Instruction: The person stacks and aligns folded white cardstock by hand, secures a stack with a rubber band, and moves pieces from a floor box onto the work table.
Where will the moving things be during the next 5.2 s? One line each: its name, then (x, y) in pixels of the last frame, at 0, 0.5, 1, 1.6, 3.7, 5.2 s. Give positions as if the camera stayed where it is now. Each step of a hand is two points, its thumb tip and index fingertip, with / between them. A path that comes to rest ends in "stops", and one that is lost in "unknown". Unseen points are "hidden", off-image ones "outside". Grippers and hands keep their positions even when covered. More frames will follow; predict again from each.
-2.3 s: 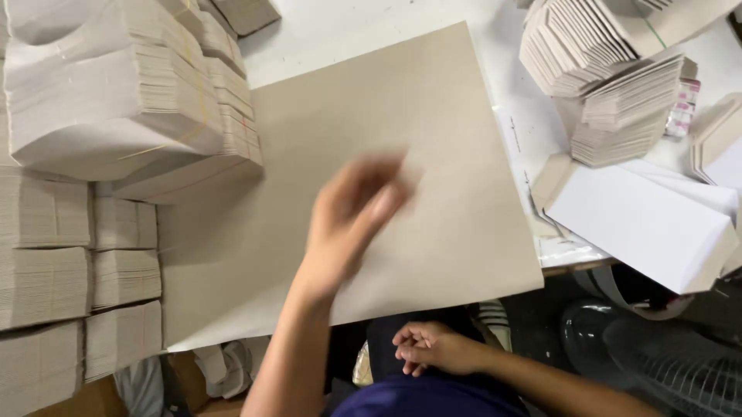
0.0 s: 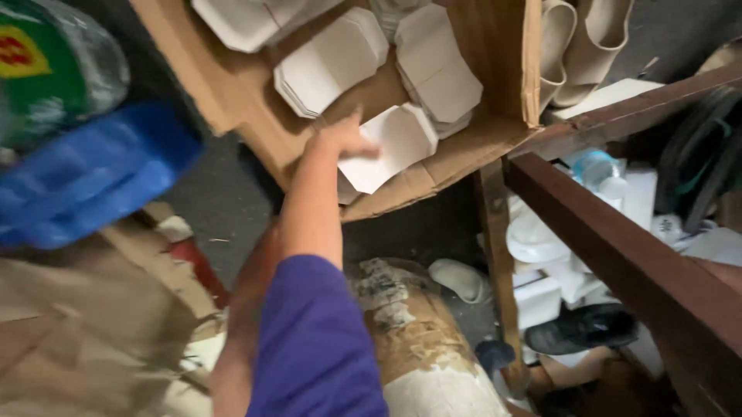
bundle of white cardstock blanks: (388, 148) (400, 124) (400, 121) outside outside outside
left hand: (378, 150)/(355, 108) (387, 141)/(352, 116) (391, 146)/(369, 61) unknown

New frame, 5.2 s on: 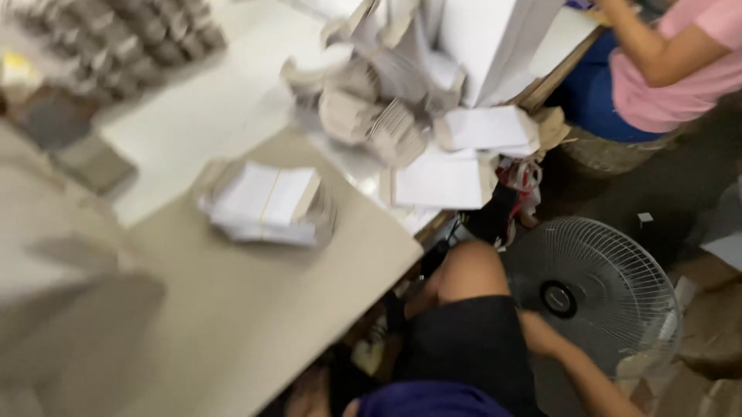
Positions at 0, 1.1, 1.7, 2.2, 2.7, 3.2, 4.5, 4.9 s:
bundle of white cardstock blanks: (267, 204) (267, 204) (214, 221) (229, 238) (263, 255) (321, 282) (267, 216) (267, 216)
yellow rubber band: (268, 198) (268, 198) (237, 221) (210, 241) (260, 206) hidden (320, 192) hidden
left hand: outside/(352, 385) outside/(411, 400) (204, 232)/(205, 229) (221, 262)/(211, 236) (217, 309)/(225, 268) (279, 317)/(315, 262) (175, 244)/(233, 209) (241, 244)/(273, 218)
right hand: (508, 329)/(505, 320) (344, 277)/(318, 262) (227, 218)/(224, 217) (229, 236)/(233, 229) (274, 187)/(278, 189) (311, 191)/(312, 187) (267, 284)/(249, 284) (240, 191)/(190, 179)

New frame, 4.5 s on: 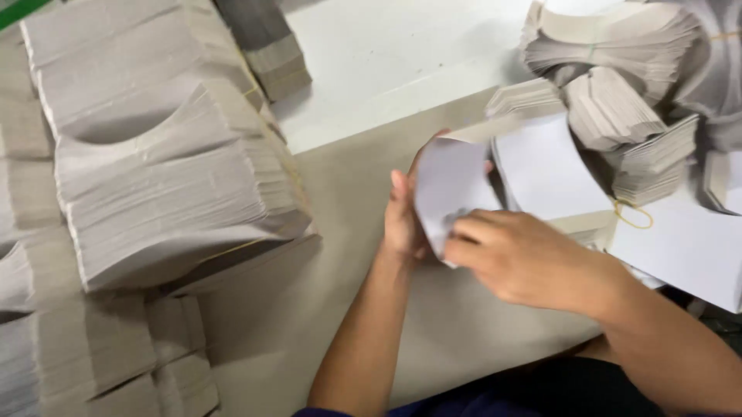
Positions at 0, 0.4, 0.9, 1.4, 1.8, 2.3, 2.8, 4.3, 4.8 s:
folded white cardstock pieces: (452, 191) (471, 214) (469, 216) (470, 228) (469, 219) (449, 197) (448, 192) (480, 217) (474, 211)
left hand: (402, 171)/(459, 138) (484, 221)/(511, 185) (470, 215)/(517, 189) (481, 229)/(512, 205) (468, 230)/(510, 189) (429, 219)/(496, 165) (443, 202)/(487, 156) (477, 220)/(516, 198) (477, 215)/(511, 189)
right hand: (474, 267)/(457, 257) (513, 145)/(476, 108) (514, 161)/(471, 113) (494, 151)/(482, 143) (513, 155)/(478, 130) (584, 253)/(558, 214) (575, 254)/(562, 234) (507, 149)/(461, 116) (496, 144)/(495, 92)

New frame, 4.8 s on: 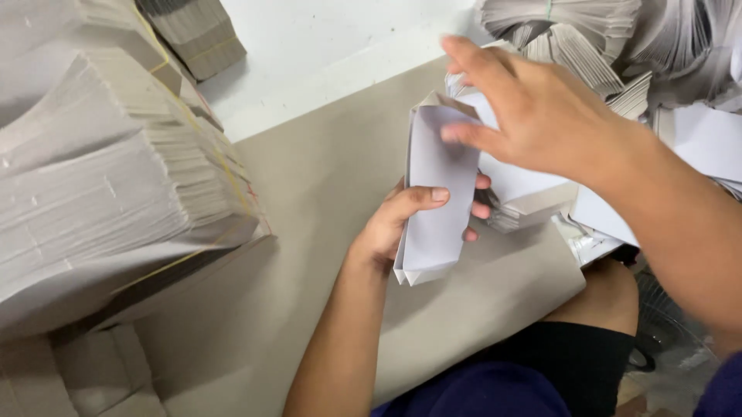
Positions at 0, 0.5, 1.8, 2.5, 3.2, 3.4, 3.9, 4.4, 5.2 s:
folded white cardstock pieces: (438, 191) (420, 176) (459, 203) (439, 185) (469, 211) (477, 223) (473, 220) (466, 213) (446, 189)
left hand: (443, 196)/(473, 162) (425, 186)/(456, 148) (465, 204)/(498, 181) (430, 186)/(488, 156) (468, 202)/(511, 193) (481, 213)/(517, 186) (473, 215)/(510, 200) (467, 204)/(507, 198) (433, 170)/(489, 157)
right hand: (455, 114)/(450, 52) (550, 216)/(538, 192) (477, 113)/(471, 93) (573, 228)/(556, 205) (518, 139)/(467, 97) (519, 133)/(491, 99) (537, 161)/(507, 101) (560, 172)/(519, 89) (498, 111)/(445, 51)

